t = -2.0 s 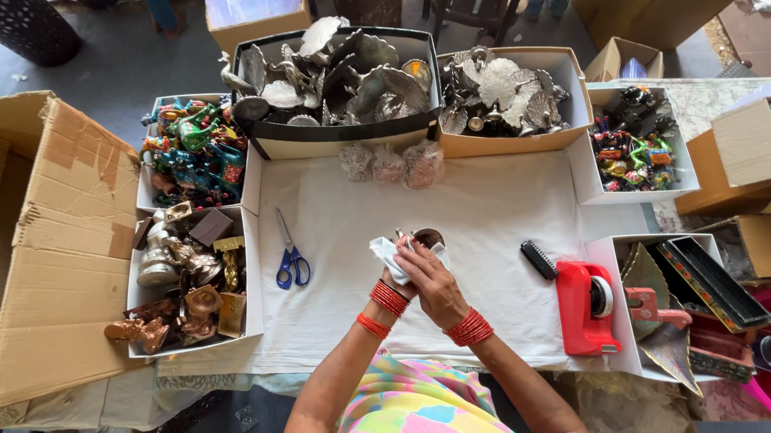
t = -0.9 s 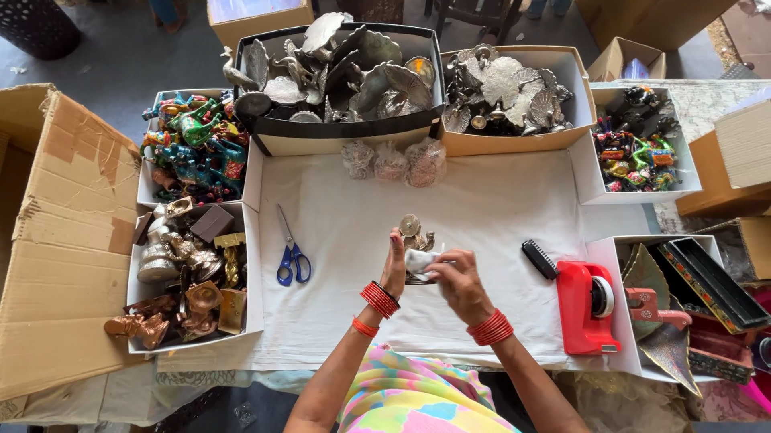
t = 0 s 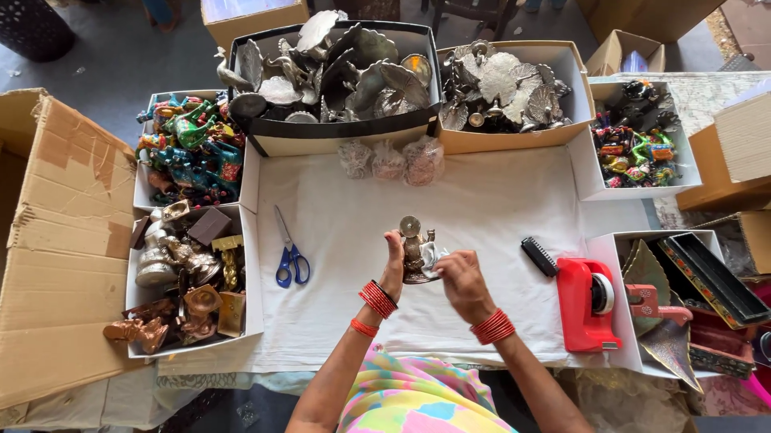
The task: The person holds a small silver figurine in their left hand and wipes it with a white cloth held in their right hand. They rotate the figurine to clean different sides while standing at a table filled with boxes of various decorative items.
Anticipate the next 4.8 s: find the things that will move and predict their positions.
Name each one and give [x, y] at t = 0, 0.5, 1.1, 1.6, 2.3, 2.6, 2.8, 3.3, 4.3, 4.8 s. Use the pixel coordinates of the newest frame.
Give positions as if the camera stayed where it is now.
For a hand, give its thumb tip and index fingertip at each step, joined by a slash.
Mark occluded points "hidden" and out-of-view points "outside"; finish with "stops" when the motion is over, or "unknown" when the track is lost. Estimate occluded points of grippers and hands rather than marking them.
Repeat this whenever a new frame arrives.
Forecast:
small silver figurine: [414, 253] [411, 245] [412, 255] [414, 253] [401, 247] [403, 248] [402, 249] [400, 246] [407, 252] [410, 248]
white wiping cloth: [434, 260] [417, 261] [438, 261] [440, 297] [425, 258] [426, 255] [425, 255] [424, 252] [425, 255] [408, 265]
left hand: [384, 234]/[413, 235] [389, 235]/[418, 250] [384, 236]/[417, 230] [391, 234]/[408, 227] [407, 243]/[409, 232] [414, 245]/[411, 237] [414, 245]/[406, 240] [410, 244]/[390, 242] [397, 244]/[406, 231] [400, 252]/[409, 237]
right hand: [437, 275]/[435, 272] [412, 282]/[411, 278] [447, 263]/[443, 264] [451, 264]/[447, 261] [423, 272]/[427, 266] [421, 277]/[425, 269] [420, 276]/[424, 270] [416, 282]/[418, 269] [435, 281]/[427, 262] [431, 278]/[418, 263]

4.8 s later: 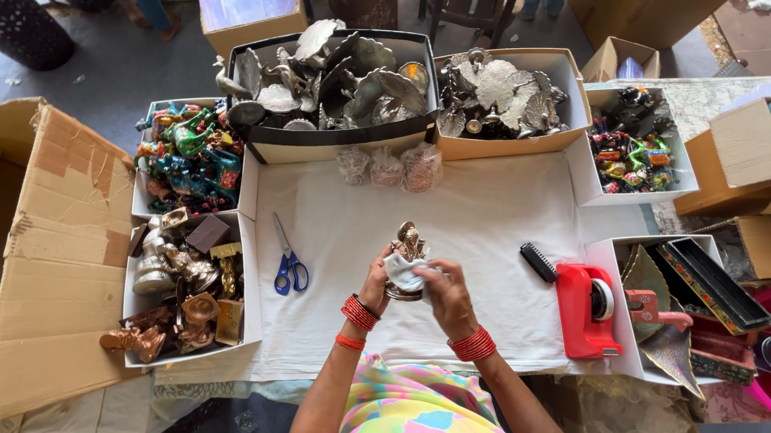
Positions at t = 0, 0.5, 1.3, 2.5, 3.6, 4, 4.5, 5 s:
white wiping cloth: [406, 272] [401, 272] [400, 269] [406, 280] [422, 281] [440, 296] [427, 296] [429, 297]
left hand: [399, 259]/[407, 244] [387, 253]/[400, 247] [369, 257]/[411, 252] [391, 267]/[409, 256] [403, 257]/[413, 247] stops
right hand: [429, 285]/[417, 270] [422, 286]/[417, 275] [418, 285]/[413, 272] [431, 289]/[423, 279] [436, 286]/[428, 275] [453, 275]/[446, 262] [440, 282]/[435, 269] [440, 276]/[436, 267]

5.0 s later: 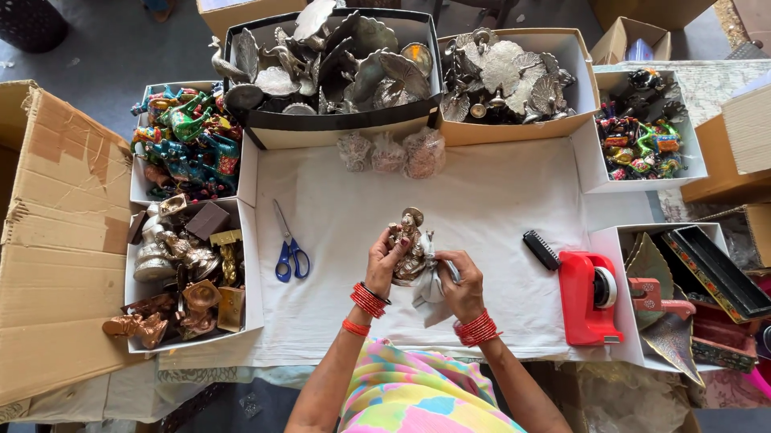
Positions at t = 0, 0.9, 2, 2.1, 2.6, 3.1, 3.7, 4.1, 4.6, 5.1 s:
small silver figurine: [410, 248] [410, 232] [415, 218] [418, 224] [421, 228] [415, 226] [425, 229] [426, 238] [428, 244] [421, 249]
white wiping cloth: [430, 284] [424, 258] [431, 255] [435, 256] [438, 263] [437, 268] [460, 240] [447, 228] [427, 223] [424, 238]
left hand: [404, 239]/[407, 229] [403, 222]/[411, 213] [412, 209]/[412, 197] [415, 214]/[414, 201] [416, 218]/[415, 206] [407, 216]/[408, 205] [419, 220]/[415, 215] [422, 240]/[413, 220] [422, 239]/[417, 221] [419, 243]/[413, 227]
right hand: [441, 262]/[437, 253] [433, 255]/[431, 249] [444, 244]/[445, 240] [444, 236]/[445, 231] [445, 237]/[446, 230] [443, 239]/[442, 231] [475, 221]/[474, 215] [454, 224]/[448, 213] [443, 242]/[436, 236] [438, 252]/[431, 245]

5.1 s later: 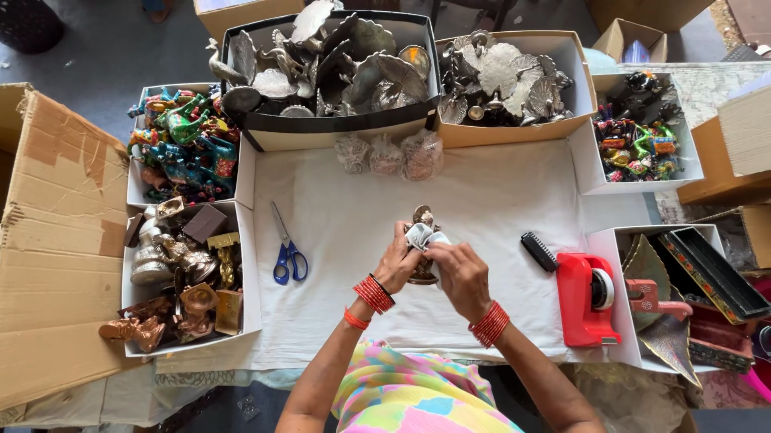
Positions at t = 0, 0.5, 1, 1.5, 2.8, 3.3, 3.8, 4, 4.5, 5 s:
white wiping cloth: [425, 239] [425, 236] [432, 246] [428, 242] [436, 251] [437, 256] [453, 274] [441, 268] [425, 242] [424, 241]
left hand: [420, 244]/[415, 228] [425, 256]/[420, 223] [422, 249]/[419, 224] [420, 251]/[415, 226] [419, 257]/[416, 235] stops
right hand: [439, 254]/[433, 247] [440, 255]/[436, 245] [442, 250]/[441, 240] [437, 248]/[437, 239] [445, 255]/[433, 246] [446, 252]/[437, 244] [448, 260]/[451, 241] [442, 257]/[437, 238] stops

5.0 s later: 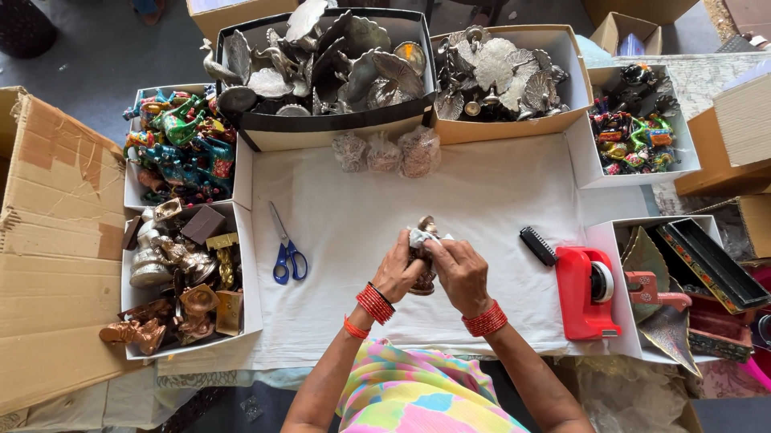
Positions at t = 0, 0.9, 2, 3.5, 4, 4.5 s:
white wiping cloth: [422, 238] [453, 253] [449, 248] [463, 248] [426, 289] [432, 261]
left hand: [419, 258]/[412, 234] [423, 266]/[420, 244] [425, 275]/[424, 249] [410, 258]/[413, 239] [400, 244]/[404, 237] [402, 236]/[411, 226]
right hand: [434, 253]/[430, 238] [462, 241]/[457, 230] [462, 245]/[453, 234] [480, 234]/[479, 220] [431, 274]/[423, 264] [440, 259]/[436, 253]

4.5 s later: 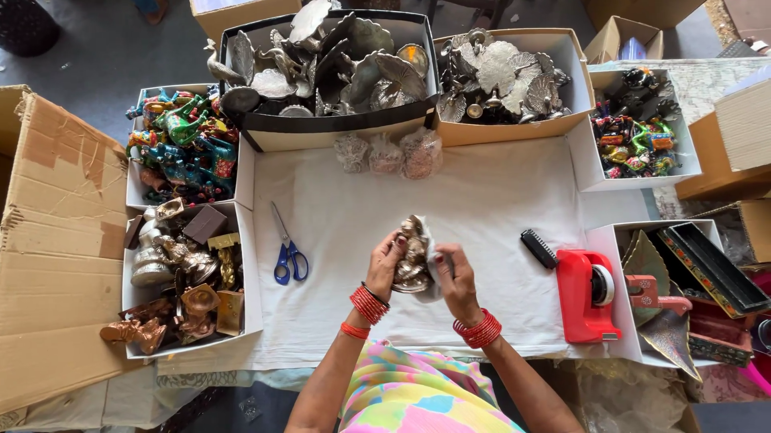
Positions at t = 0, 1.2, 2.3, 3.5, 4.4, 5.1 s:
white wiping cloth: [431, 262] [405, 261] [403, 248] [417, 252] [421, 246] [432, 271]
left hand: [401, 237]/[411, 227] [390, 235]/[409, 231] [398, 250]/[410, 236] [396, 241]/[408, 246] [397, 239]/[404, 237] [403, 239]/[405, 232]
right hand: [439, 260]/[435, 254] [423, 274]/[422, 265] [408, 267]/[412, 258] [415, 283]/[409, 274] [436, 266]/[432, 268] [438, 251]/[432, 251]

